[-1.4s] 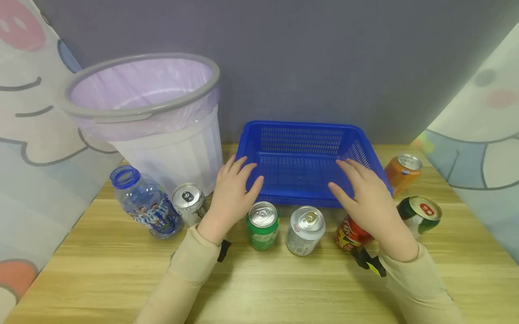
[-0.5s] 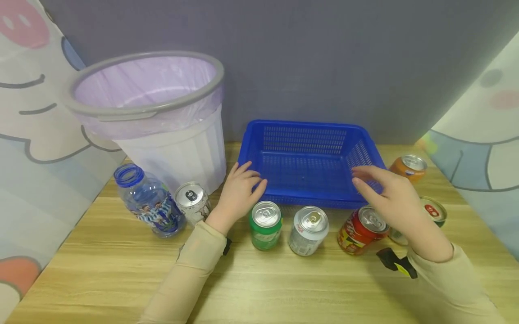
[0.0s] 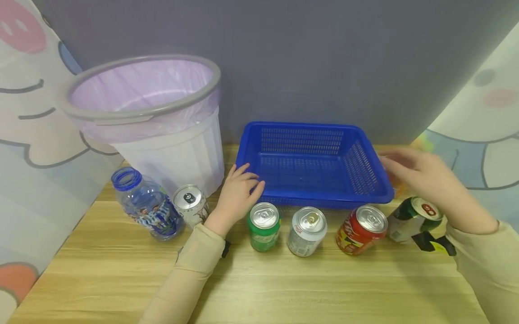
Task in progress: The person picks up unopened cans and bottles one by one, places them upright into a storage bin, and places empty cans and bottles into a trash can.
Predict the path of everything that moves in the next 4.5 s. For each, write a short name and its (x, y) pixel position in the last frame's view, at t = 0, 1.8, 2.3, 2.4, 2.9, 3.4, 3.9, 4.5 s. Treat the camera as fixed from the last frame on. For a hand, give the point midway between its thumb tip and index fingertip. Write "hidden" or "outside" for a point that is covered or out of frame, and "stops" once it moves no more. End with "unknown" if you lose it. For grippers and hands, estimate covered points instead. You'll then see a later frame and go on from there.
orange soda can: (403, 173) (403, 173) (404, 175) (404, 175) (403, 176) (402, 174) (403, 162) (405, 140)
right hand: (384, 156) (407, 165) (405, 176) unknown

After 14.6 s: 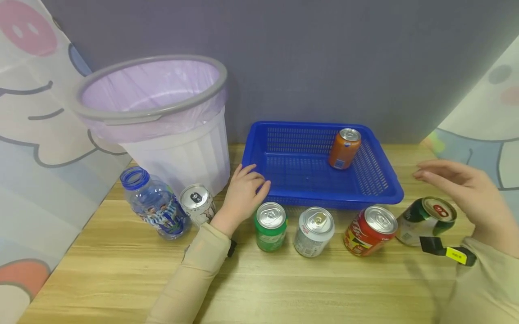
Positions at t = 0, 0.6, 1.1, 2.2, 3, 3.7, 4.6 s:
dark green and white can with gold top: (425, 221) (425, 221) (425, 221) (425, 221) (424, 220) (423, 217) (427, 201)
right hand: (427, 172) (432, 180) (430, 188) (430, 209) (429, 214) (425, 206) (438, 183)

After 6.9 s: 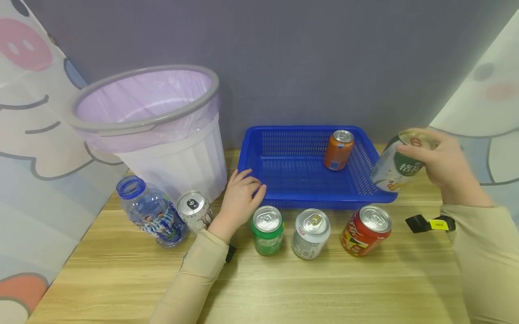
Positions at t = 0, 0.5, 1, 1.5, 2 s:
dark green and white can with gold top: (401, 161) (383, 160) (367, 167) (360, 171) (351, 171)
right hand: (406, 141) (386, 142) (368, 152) (359, 158) (347, 160)

